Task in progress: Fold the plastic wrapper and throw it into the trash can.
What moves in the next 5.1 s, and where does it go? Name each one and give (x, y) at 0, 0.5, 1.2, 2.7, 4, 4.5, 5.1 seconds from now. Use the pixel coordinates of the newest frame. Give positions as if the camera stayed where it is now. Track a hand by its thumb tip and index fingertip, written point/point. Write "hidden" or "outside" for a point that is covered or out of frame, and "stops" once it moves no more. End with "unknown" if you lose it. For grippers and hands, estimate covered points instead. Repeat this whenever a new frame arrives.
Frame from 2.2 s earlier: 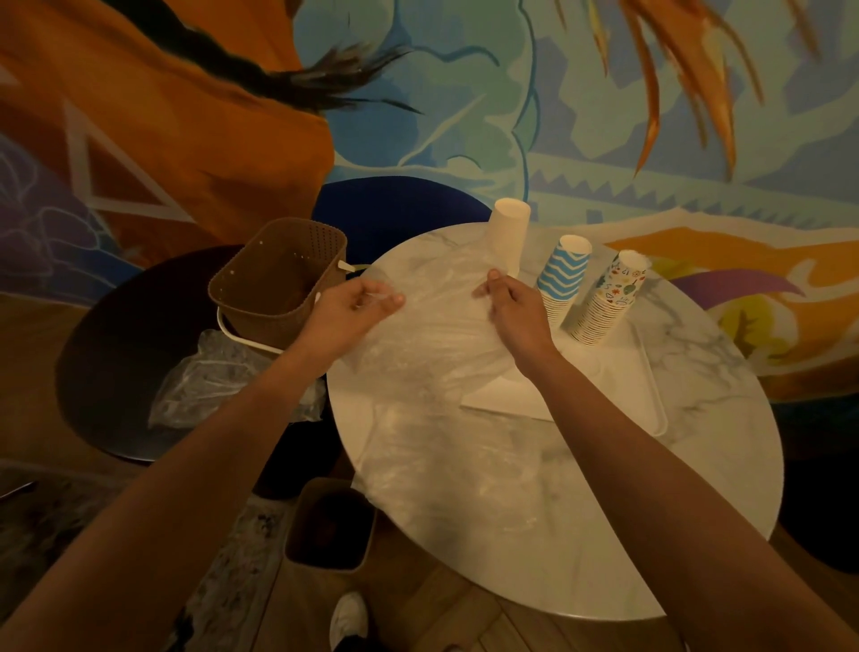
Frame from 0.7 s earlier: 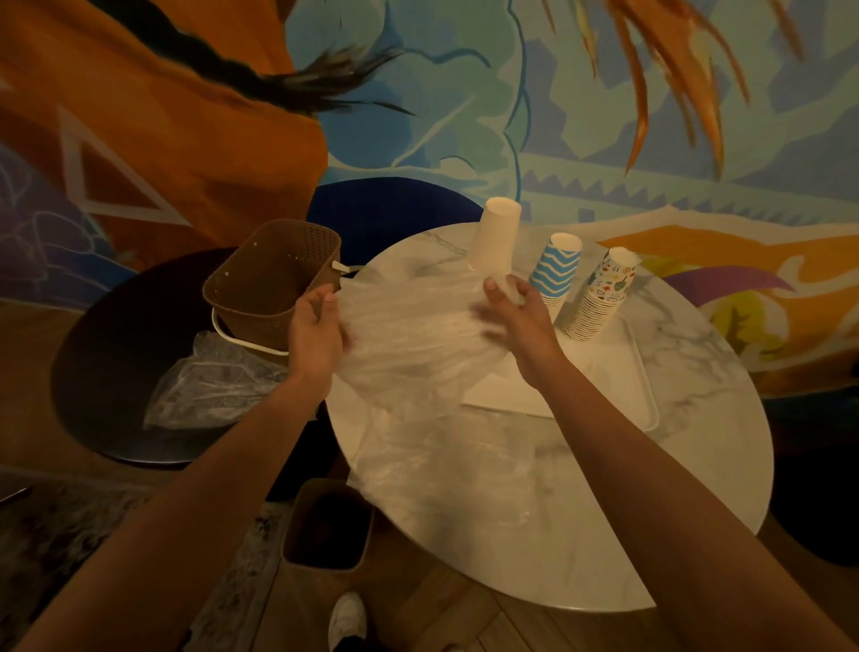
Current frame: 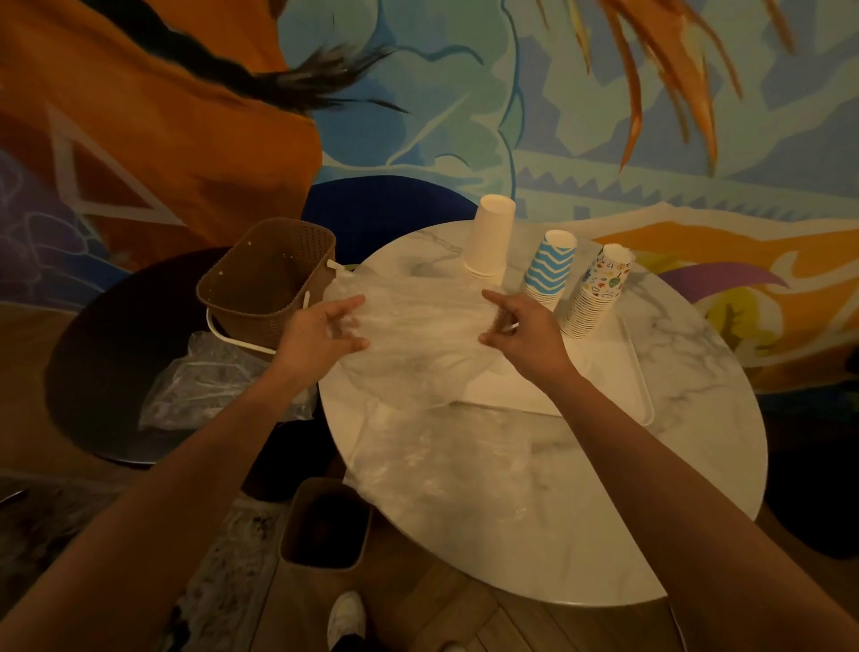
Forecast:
clear plastic wrapper: (416, 333) (440, 337) (442, 446) (409, 455) (431, 465) stops
crumpled clear plastic wrapper: (205, 386) (205, 386) (205, 386) (205, 386) (205, 386) (208, 369) (209, 383)
left hand: (368, 342)/(363, 295) (372, 316)/(369, 313) (373, 402)/(360, 396) (348, 428)/(332, 426) (391, 417)/(392, 384) (216, 386)/(196, 374) (201, 410)/(192, 431)
right hand: (476, 336)/(479, 295) (519, 306)/(520, 303) (527, 417)/(527, 427) (352, 412)/(370, 396) (406, 391)/(404, 372) (255, 369)/(254, 359) (250, 407)/(244, 406)

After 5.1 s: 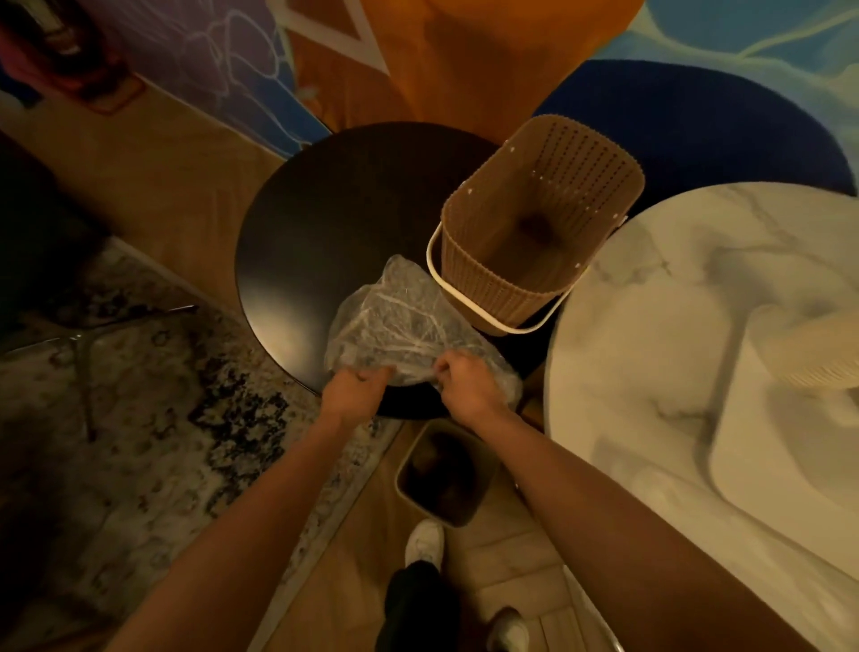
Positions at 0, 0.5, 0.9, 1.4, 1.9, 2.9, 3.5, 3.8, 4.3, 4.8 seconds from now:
crumpled clear plastic wrapper: (409, 333) (480, 399) (620, 512) (728, 553) (858, 552) outside outside outside (841, 628) outside
left hand: (393, 363)/(374, 379) (463, 352)/(464, 341) (758, 480)/(710, 459) outside/(825, 496) outside/(844, 477) outside/(844, 499) outside/(820, 536) outside (779, 505)/(715, 481) (826, 649)/(849, 549)
right hand: (445, 378)/(436, 371) (588, 380)/(582, 372) (827, 569)/(749, 576) outside outside outside outside outside outside outside

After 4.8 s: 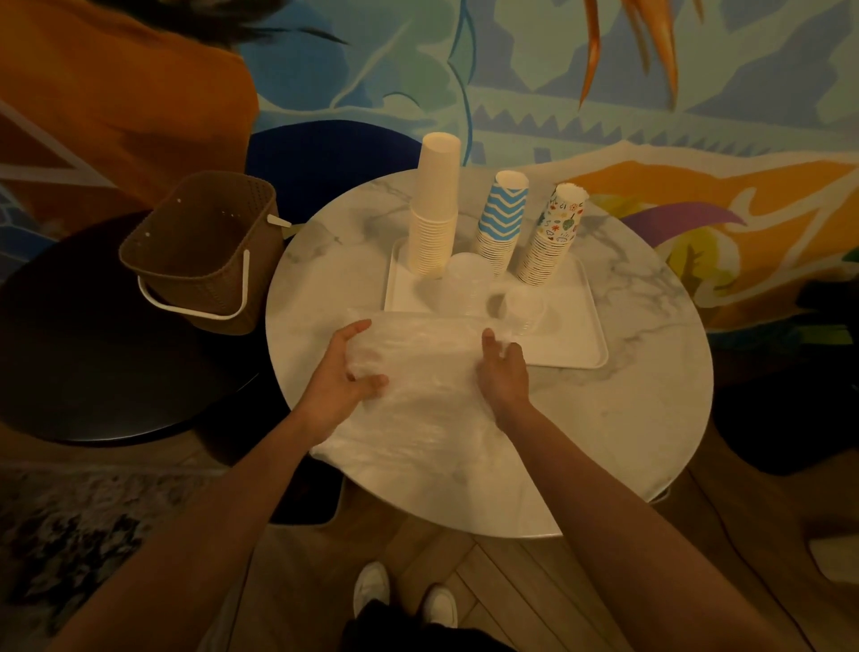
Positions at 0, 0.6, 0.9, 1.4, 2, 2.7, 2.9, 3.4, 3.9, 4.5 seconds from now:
crumpled clear plastic wrapper: (419, 370) (396, 379) (397, 388) (397, 403) (391, 416) (398, 412) (391, 409) (399, 418) (355, 418) (213, 498)
left hand: (390, 378)/(371, 320) (341, 343)/(342, 334) (333, 380)/(351, 343) (348, 407)/(347, 359) (393, 439)/(359, 364) (372, 453)/(359, 365) (370, 397)/(323, 345) (371, 408)/(339, 382) (313, 396)/(293, 383) (193, 520)/(193, 468)
right hand: (491, 330)/(487, 350) (431, 345)/(458, 343) (446, 378)/(470, 346) (458, 373)/(453, 328) (413, 447)/(424, 368) (422, 437)/(449, 359) (422, 415)/(481, 350) (438, 418)/(471, 388) (409, 403)/(418, 382) (240, 488)/(259, 453)

